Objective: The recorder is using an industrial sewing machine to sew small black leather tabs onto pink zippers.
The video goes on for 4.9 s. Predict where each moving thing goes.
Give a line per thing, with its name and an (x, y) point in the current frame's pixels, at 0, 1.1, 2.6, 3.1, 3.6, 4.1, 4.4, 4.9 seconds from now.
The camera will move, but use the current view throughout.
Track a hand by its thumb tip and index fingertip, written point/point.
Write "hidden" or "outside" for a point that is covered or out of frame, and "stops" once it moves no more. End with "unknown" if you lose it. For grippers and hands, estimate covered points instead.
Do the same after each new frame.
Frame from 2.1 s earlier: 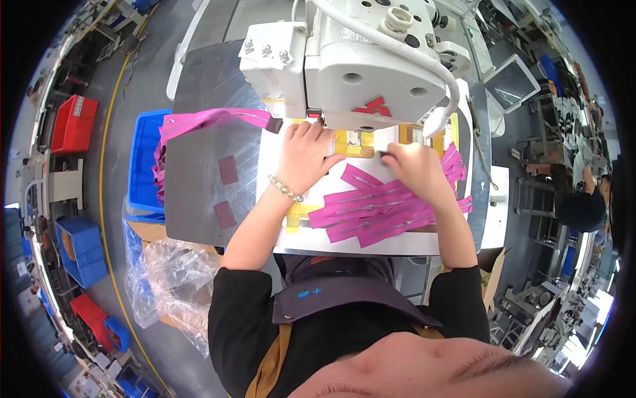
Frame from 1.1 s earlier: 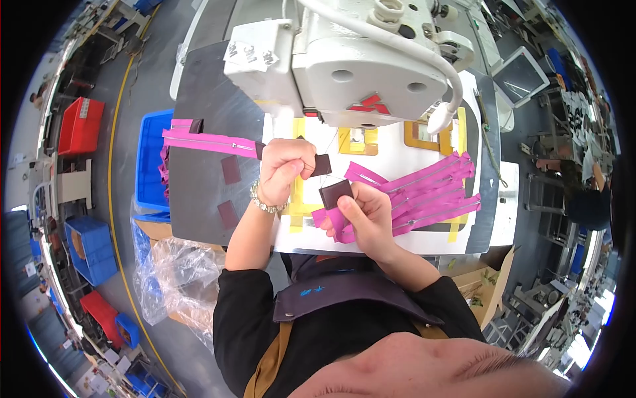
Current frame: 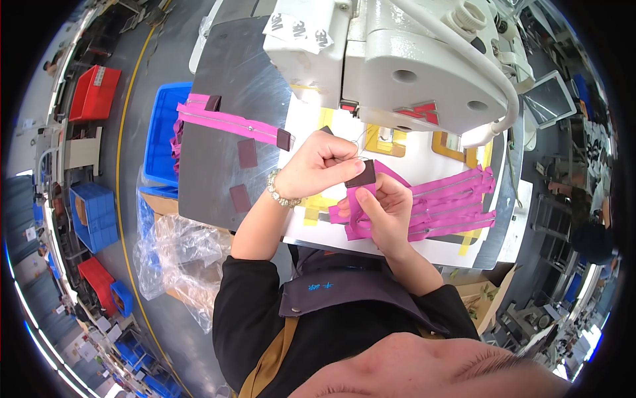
pink zipper with dark leather tab: (358, 217) (351, 225) (337, 234) (343, 221) (323, 212) (314, 201) stops
left hand: (362, 165)/(326, 171) (345, 208)/(332, 196) (318, 129)/(313, 143) (323, 160)/(311, 174) (315, 172)/(321, 168) (303, 147)/(313, 145) (305, 145)/(316, 146) (306, 153)/(313, 129)
right hand: (357, 191)/(356, 199) (339, 211)/(339, 209) (337, 199)/(337, 211) (347, 192)/(341, 198) (321, 199)/(310, 201) (316, 203)/(304, 201) stops

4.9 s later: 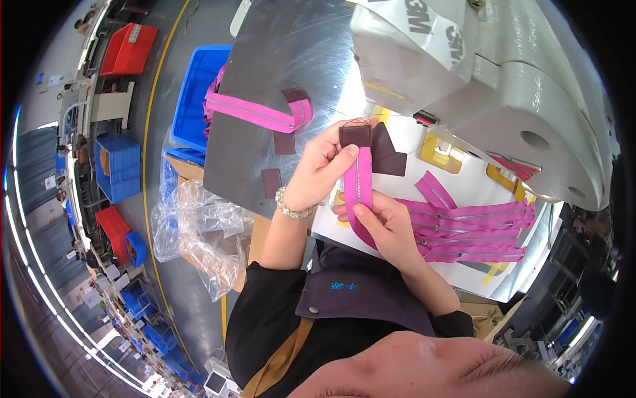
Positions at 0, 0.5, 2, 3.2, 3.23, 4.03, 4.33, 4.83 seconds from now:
pink zipper with dark leather tab: (359, 204) (357, 204) (238, 97) stops
small dark leather tab: (271, 183) (271, 183) (271, 183) (375, 257) (378, 256) (439, 171) (433, 166) (432, 160)
left hand: (355, 150)/(368, 123) (352, 163)/(366, 121) (247, 118)/(235, 85) (361, 265)/(377, 260) (363, 264)/(379, 260) (437, 181)/(435, 174) (429, 175)/(424, 166) (428, 164)/(421, 158)
right hand: (357, 206)/(343, 197) (356, 207)/(341, 197) (340, 221)/(334, 204) (386, 242)/(381, 243) (389, 242)/(384, 243) (444, 180)/(444, 177) (435, 182)/(436, 168) (435, 175)/(438, 168)

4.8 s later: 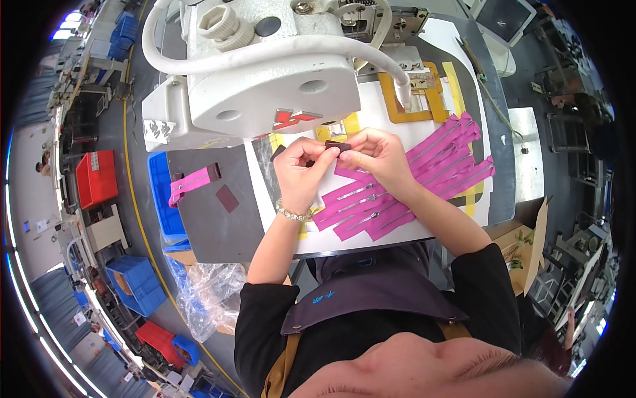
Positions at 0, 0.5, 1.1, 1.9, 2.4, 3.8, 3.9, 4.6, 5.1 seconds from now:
small dark leather tab: (338, 146) (339, 148) (339, 153) (340, 153) (341, 154) (337, 158) (338, 159) (339, 162) (339, 130)
left hand: (334, 152)/(326, 152) (337, 153)/(329, 154) (338, 155)/(326, 162) (339, 156)/(323, 169) (340, 157)/(330, 165) (339, 161)/(341, 160) (337, 160)/(339, 161) (335, 162)/(333, 165) (333, 153)/(329, 147)
right hand: (344, 157)/(346, 149) (346, 158)/(348, 152) (348, 157)/(349, 154) (350, 154)/(350, 152) (350, 154)/(350, 154) (345, 166)/(354, 167) (344, 166)/(355, 168) (344, 168)/(353, 170) (340, 124)/(351, 133)

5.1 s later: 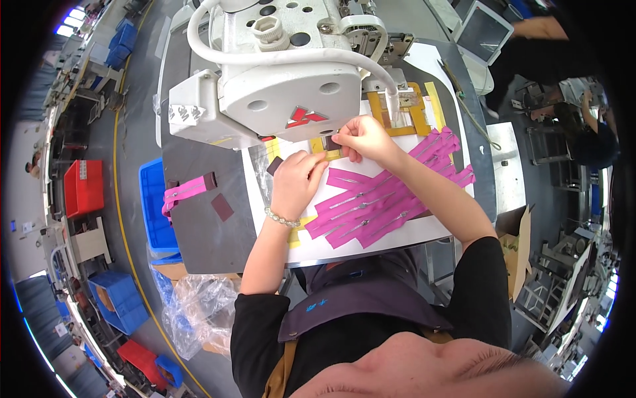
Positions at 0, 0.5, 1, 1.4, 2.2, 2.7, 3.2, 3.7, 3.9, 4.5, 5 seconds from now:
plain pink zipper: (413, 210) (413, 210) (413, 210) (413, 210) (413, 210) (413, 210) (417, 214) (415, 211) (409, 177) (394, 133) (390, 128)
left hand: (326, 165)/(322, 159) (330, 166)/(328, 149) (331, 163)/(328, 149) (321, 163)/(317, 147) (349, 201)/(350, 194) (358, 235)/(355, 220) (395, 233)/(397, 221) (389, 217)/(391, 210) (367, 186)/(371, 178) (378, 196)/(375, 163) (378, 198)/(374, 161)
right hand: (332, 139)/(341, 147) (332, 137)/(340, 144) (335, 140)/(345, 144) (364, 152)/(344, 143) (355, 156)/(341, 145) (388, 155)/(380, 147) (434, 224)/(427, 200) (437, 211)/(433, 200) (439, 177)/(445, 182) (409, 120)/(419, 130) (412, 118)/(420, 126)

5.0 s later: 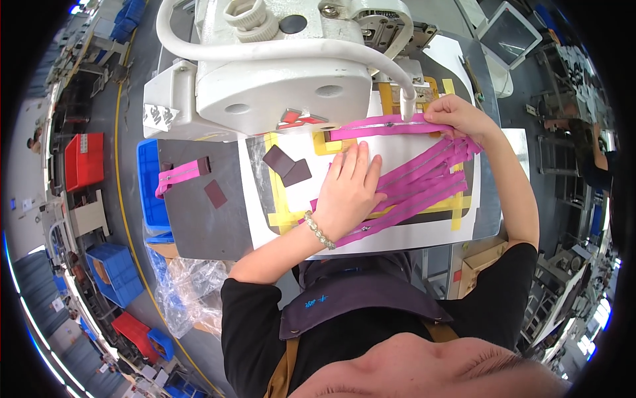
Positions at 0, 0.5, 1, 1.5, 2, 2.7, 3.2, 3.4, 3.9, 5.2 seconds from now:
plain pink zipper: (399, 123) (398, 123) (406, 126) (407, 127) (458, 118) (452, 111) (426, 120) (425, 123) (426, 121) hidden
left hand: (380, 196)/(379, 158) (378, 190)/(368, 140) (373, 192)/(369, 150) (368, 202)/(374, 170) (368, 216)/(367, 171) (362, 228)/(361, 180) (360, 228)/(360, 186) (360, 227)/(358, 189) (372, 210)/(369, 167) (367, 211)/(359, 172)
right hand: (425, 116)/(432, 125) (427, 117)/(435, 121) (368, 105)/(368, 93) (385, 141)/(371, 129) (388, 143)/(368, 133) (381, 155)/(367, 137) (384, 154)/(369, 136) (383, 156)/(367, 139) (382, 156)/(370, 138) (387, 154)/(379, 139)

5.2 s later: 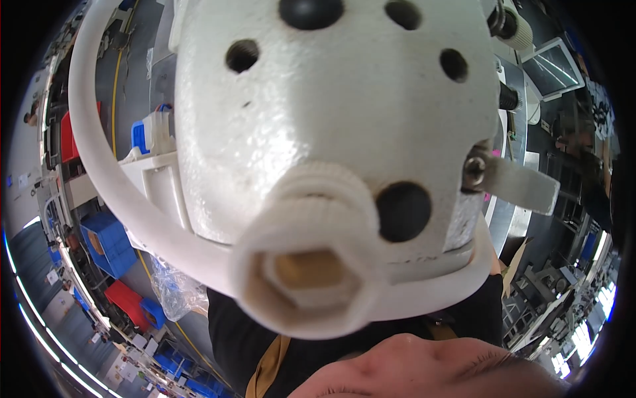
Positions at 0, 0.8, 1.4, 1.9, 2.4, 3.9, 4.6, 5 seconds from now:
plain pink zipper: hidden (441, 155) (461, 158) (478, 161) (483, 161) (430, 155) (430, 152) (432, 148)
left hand: (376, 238)/(374, 200) (365, 204)/(369, 170) (356, 204)/(361, 173) (345, 197)/(350, 168) (339, 178)/(347, 163) (331, 170)/(342, 148) (331, 168)/(343, 147) (325, 163)/(336, 144)
right hand: (406, 180)/(401, 163) (388, 186)/(378, 169) (388, 181)/(380, 167) (384, 176)/(378, 157) (370, 188)/(371, 172) (369, 173)/(366, 159) (368, 172)/(364, 160) (364, 172)/(370, 164)

